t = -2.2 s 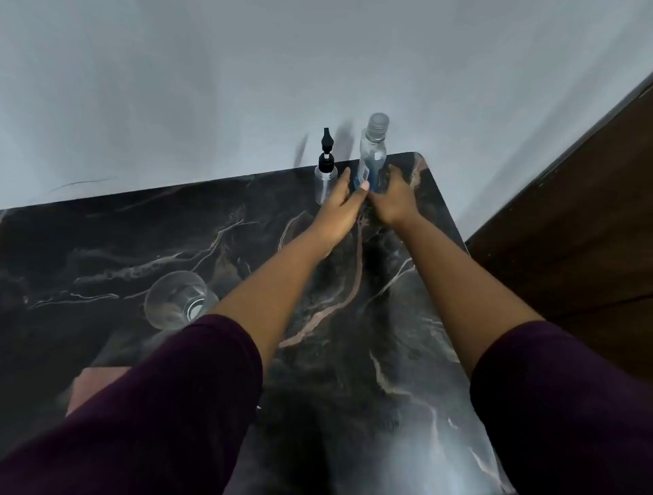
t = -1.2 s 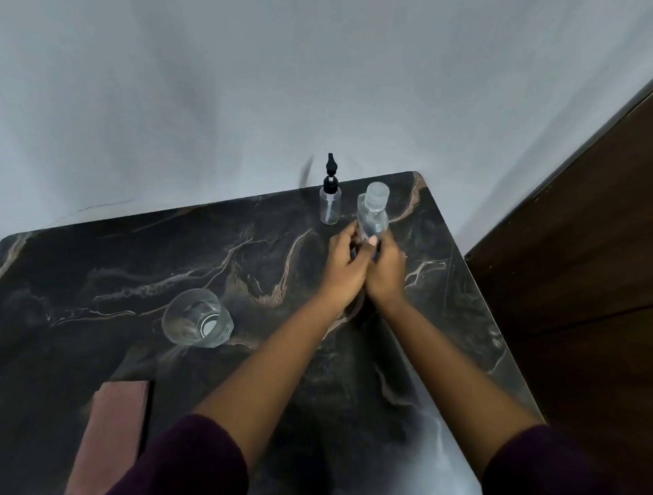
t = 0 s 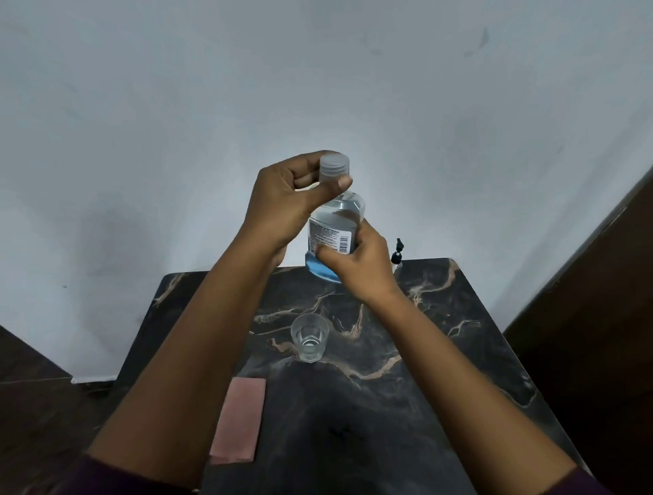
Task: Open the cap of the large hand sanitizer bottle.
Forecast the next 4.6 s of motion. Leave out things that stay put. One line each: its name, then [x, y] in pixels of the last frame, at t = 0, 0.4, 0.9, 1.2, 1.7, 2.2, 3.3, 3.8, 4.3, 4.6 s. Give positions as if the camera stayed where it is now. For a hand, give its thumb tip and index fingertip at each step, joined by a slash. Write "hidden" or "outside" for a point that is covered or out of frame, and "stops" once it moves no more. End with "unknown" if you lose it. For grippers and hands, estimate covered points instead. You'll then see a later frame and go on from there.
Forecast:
large clear sanitizer bottle: [335, 235] [342, 233] [339, 244] [337, 247] [341, 246] [344, 247] [351, 255] [354, 259] [350, 260] [352, 267]
translucent bottle cap: [335, 168] [339, 166] [344, 171] [340, 175] [339, 173] [348, 176] [359, 188] [360, 192] [354, 189] [356, 181]
left hand: [347, 182]/[341, 159] [363, 179]/[339, 160] [344, 172]/[358, 152] [346, 179]/[352, 159] [380, 177]/[335, 152] [354, 174]/[352, 152] [353, 183]/[355, 171] [354, 190]/[355, 178] [381, 199]/[345, 172] [381, 193]/[345, 163]
right hand: [315, 246]/[327, 221] [325, 246]/[333, 221] [318, 256]/[329, 229] [313, 259]/[331, 228] [315, 254]/[338, 226] [318, 257]/[339, 229] [325, 267]/[345, 237] [328, 270]/[347, 238] [323, 272]/[343, 242] [326, 278]/[344, 248]

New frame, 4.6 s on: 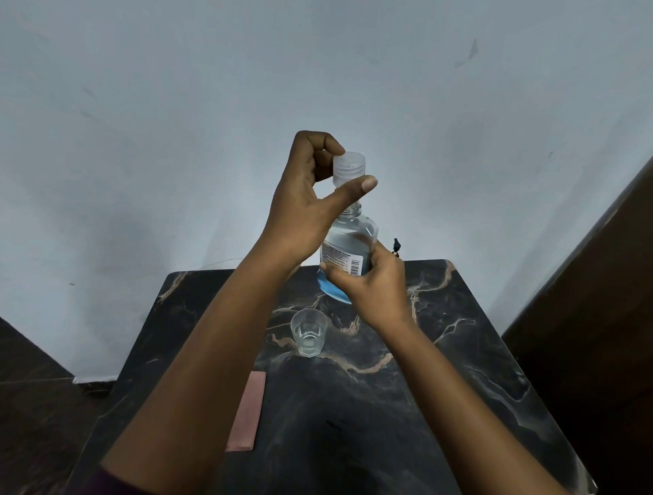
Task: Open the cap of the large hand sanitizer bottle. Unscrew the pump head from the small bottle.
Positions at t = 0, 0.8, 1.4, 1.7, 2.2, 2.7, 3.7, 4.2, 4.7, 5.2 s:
large clear sanitizer bottle: [348, 255] [351, 265] [377, 282] [392, 307] [396, 357] [391, 359] [390, 365] stops
translucent bottle cap: [349, 168] [353, 190] [354, 223] [356, 314] [357, 380] stops
left hand: [372, 182]/[340, 154] [367, 207]/[345, 178] [366, 235]/[345, 211] [367, 325]/[365, 307] [364, 393]/[362, 373] [363, 386]/[361, 369] [340, 366]/[349, 340] [380, 294]/[379, 281] [386, 289]/[376, 275] [396, 273]/[389, 262]
right hand: [323, 265]/[341, 237] [329, 274]/[344, 246] [354, 297]/[370, 274] [374, 323]/[387, 307] [380, 367]/[391, 349] [376, 376]/[387, 355] [435, 370]/[432, 341] [421, 305]/[418, 289] [397, 287]/[404, 271] [390, 280]/[388, 267]

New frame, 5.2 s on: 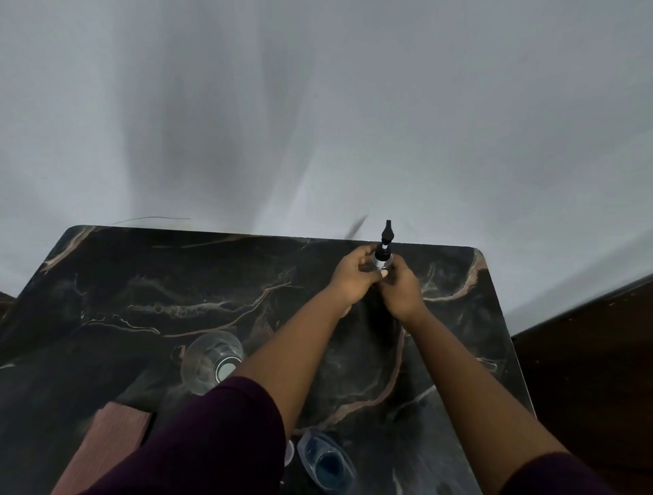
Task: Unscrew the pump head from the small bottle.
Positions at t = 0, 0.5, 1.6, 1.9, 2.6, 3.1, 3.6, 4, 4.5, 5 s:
small clear bottle: [382, 267] [345, 248] [138, 352] [90, 363] [104, 340] [116, 324] [81, 322] [82, 345] [93, 368] [109, 372]
black pump head with tube: [384, 249] [340, 194] hidden hidden hidden hidden hidden hidden hidden hidden
left hand: [384, 275]/[380, 253] [349, 203]/[334, 168] unknown
right hand: [375, 280]/[378, 259] [331, 250]/[344, 218] [91, 347]/[141, 275] [43, 357]/[116, 305] [48, 334]/[125, 281] [56, 321]/[138, 269] [25, 324]/[114, 262] [33, 346]/[129, 273] [51, 365]/[127, 301] [67, 372]/[137, 310]

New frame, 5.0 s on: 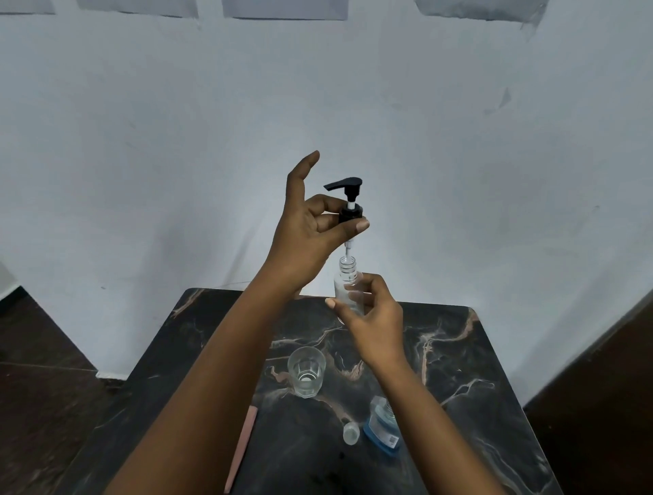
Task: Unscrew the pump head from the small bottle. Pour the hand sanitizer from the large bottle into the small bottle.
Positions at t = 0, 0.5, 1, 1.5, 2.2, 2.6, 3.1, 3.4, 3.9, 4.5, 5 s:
large clear sanitizer bottle: [383, 427] [383, 427] [383, 427] [383, 427] [383, 427] [383, 427] [383, 427] [383, 427] [386, 428] [401, 330] [422, 276]
small clear bottle: [349, 292] [351, 305] [351, 314] [407, 328] [405, 369] [401, 373] [400, 374] [400, 374] [389, 362] [351, 313] [358, 301]
black pump head with tube: [351, 212] [343, 197] [328, 272] [349, 352] [365, 368] [366, 375] [359, 369] stops
left hand: [361, 223]/[319, 156] [355, 207]/[305, 142] [338, 277]/[306, 235] [358, 356]/[344, 335] [373, 377]/[366, 369] [374, 383]/[366, 370] [383, 379]/[384, 337] [402, 395]/[402, 351] [399, 378]/[396, 352] [362, 328]/[350, 296] [373, 321]/[361, 274]
right hand: [328, 298]/[351, 278] [330, 313]/[351, 294] [333, 321]/[352, 307] [390, 332]/[409, 318] [394, 384]/[400, 367] [390, 388]/[397, 369] [429, 434]/[423, 398] [401, 461]/[408, 410] [380, 440]/[386, 413] [396, 346]/[397, 321] [427, 297]/[424, 264]

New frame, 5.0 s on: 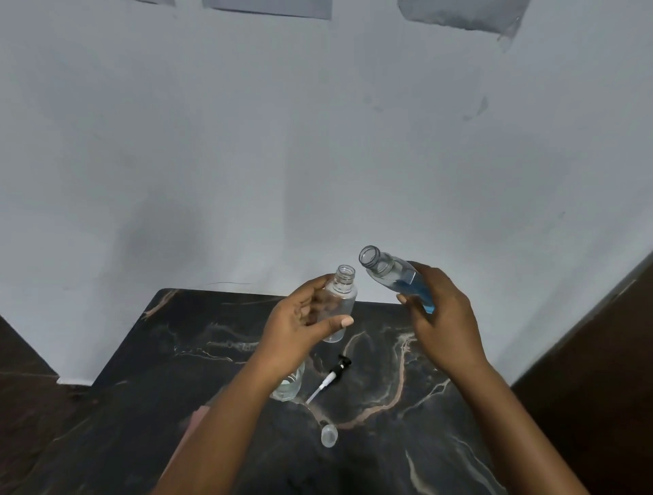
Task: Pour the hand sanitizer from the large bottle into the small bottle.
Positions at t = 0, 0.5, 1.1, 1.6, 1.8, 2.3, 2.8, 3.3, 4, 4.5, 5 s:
large clear sanitizer bottle: [401, 279] [407, 270] [409, 270] [407, 270] [406, 269] [409, 267] [411, 266] [414, 265] stops
small clear bottle: [338, 304] [334, 297] [327, 302] [322, 303] [321, 302] [325, 302] [329, 302] stops
left hand: [353, 325]/[341, 277] [350, 317]/[339, 268] [342, 322]/[332, 273] [339, 321]/[328, 276] [337, 322]/[327, 277] [341, 319]/[332, 276] [345, 319]/[333, 275] stops
right hand: [406, 300]/[404, 267] [413, 289]/[408, 256] [425, 290]/[410, 254] [425, 286]/[408, 251] [426, 284]/[409, 249] [433, 282]/[411, 246] [437, 283]/[412, 246] [441, 281]/[415, 244] [442, 276]/[417, 242] stops

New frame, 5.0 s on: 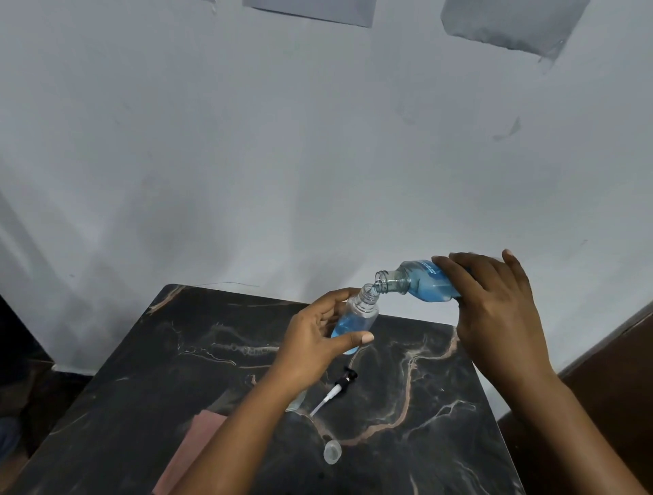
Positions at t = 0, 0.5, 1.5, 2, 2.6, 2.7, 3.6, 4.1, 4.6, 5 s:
large clear sanitizer bottle: [440, 280] [438, 281] [440, 277] [439, 275] [439, 273] [438, 273] [442, 269] [445, 266] [454, 262] [454, 260]
left hand: [373, 334]/[363, 289] [369, 337]/[359, 291] [370, 335]/[362, 290] [370, 334]/[362, 288] [368, 337]/[360, 291] [368, 336]/[360, 290] [367, 339]/[356, 292] [367, 345]/[359, 298] [376, 345]/[364, 297] [383, 347]/[370, 301]
right hand: [472, 299]/[447, 259] [470, 299]/[445, 260] [479, 299]/[446, 258] [475, 292]/[445, 255] [477, 291]/[443, 254] [477, 291]/[443, 253] [481, 289]/[441, 247] [494, 289]/[444, 244] [506, 273]/[455, 238] [501, 267]/[455, 240]

